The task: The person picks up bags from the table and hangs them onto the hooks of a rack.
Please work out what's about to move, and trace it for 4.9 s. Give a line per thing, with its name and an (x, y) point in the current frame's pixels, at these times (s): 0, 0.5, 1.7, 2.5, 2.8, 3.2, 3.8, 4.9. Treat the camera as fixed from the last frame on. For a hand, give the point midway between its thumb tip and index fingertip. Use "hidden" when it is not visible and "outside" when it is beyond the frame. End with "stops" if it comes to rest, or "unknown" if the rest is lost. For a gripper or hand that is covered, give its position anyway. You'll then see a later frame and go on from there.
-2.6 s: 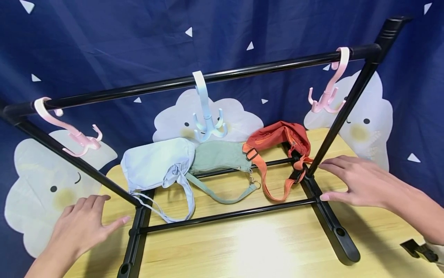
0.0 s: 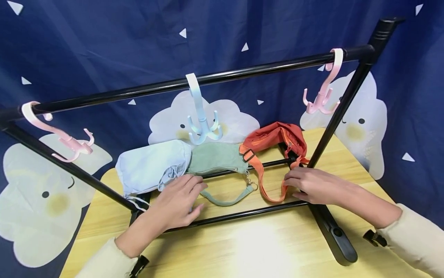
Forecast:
left hand: (203, 195) (226, 192) (257, 187) (265, 188) (264, 187) (263, 192) (263, 185) (261, 167)
right hand: (288, 190) (285, 192) (281, 198) (282, 198) (282, 194) (281, 193) (279, 185) (284, 171)

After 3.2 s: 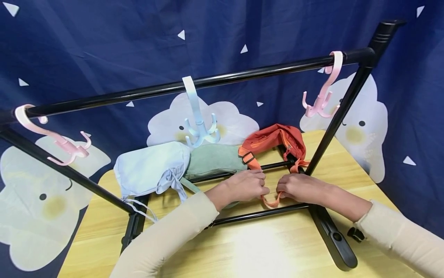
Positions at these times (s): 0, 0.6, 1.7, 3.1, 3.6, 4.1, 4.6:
red bag with orange strap: (274, 140) (275, 140) (276, 141) (274, 152) (274, 153) (276, 156) (282, 166)
left hand: (262, 195) (262, 188) (260, 170) (257, 140) (259, 135) (260, 129) (265, 130)
right hand: (280, 196) (278, 187) (283, 174) (287, 151) (295, 145) (301, 143) (313, 141)

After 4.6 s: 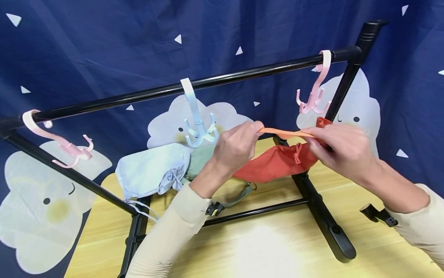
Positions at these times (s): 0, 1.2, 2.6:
red bag with orange strap: (279, 162) (313, 165) (320, 156)
left hand: (261, 128) (283, 117) (289, 96)
right hand: (307, 137) (343, 116) (350, 90)

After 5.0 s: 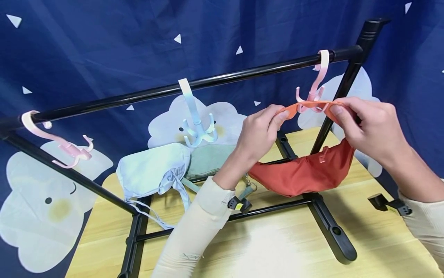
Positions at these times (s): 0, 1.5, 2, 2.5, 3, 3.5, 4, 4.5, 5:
red bag with orange strap: (305, 175) (304, 180) (302, 181) (301, 181) (298, 181) (295, 180) (291, 176) stops
left hand: (287, 114) (287, 134) (280, 138) (275, 136) (269, 138) (263, 139) (259, 146) (253, 154) (243, 159)
right hand: (334, 107) (340, 114) (337, 115) (337, 114) (339, 117) (335, 127) (313, 143) (288, 158) (270, 167)

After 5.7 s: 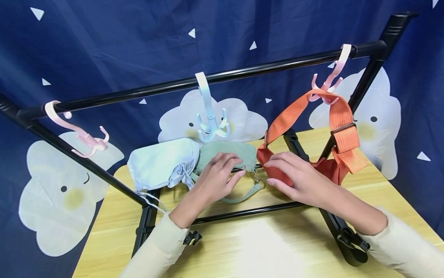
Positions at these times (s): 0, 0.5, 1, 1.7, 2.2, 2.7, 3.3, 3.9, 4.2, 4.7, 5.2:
green bag with strap: (226, 151) (226, 151) (226, 151) (226, 151) (226, 151) (226, 151) (218, 154) (220, 155) (222, 154) (221, 154) (218, 156)
left hand: (242, 167) (237, 176) (233, 185) (226, 191) (223, 195) (222, 197) (220, 198) (222, 194) (224, 193) (227, 189) (226, 185)
right hand: (265, 174) (259, 185) (251, 190) (242, 195) (236, 197) (234, 201) (235, 203) (239, 195) (240, 193) (240, 192) (238, 188)

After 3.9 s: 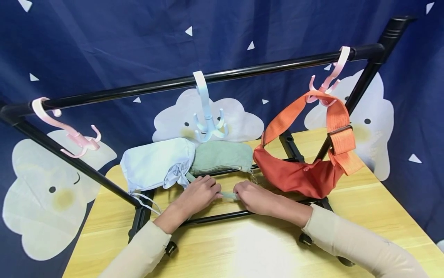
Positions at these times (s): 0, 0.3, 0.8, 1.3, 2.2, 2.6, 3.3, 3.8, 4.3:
green bag with strap: (221, 158) (222, 157) (222, 157) (223, 158) (223, 158) (223, 159) (223, 162) (223, 165) (225, 167)
left hand: (218, 195) (219, 194) (223, 190) (222, 186) (223, 182) (223, 180) (221, 177) (220, 173) (220, 167)
right hand: (235, 196) (236, 194) (236, 193) (234, 189) (234, 184) (233, 182) (233, 176) (234, 172) (234, 167)

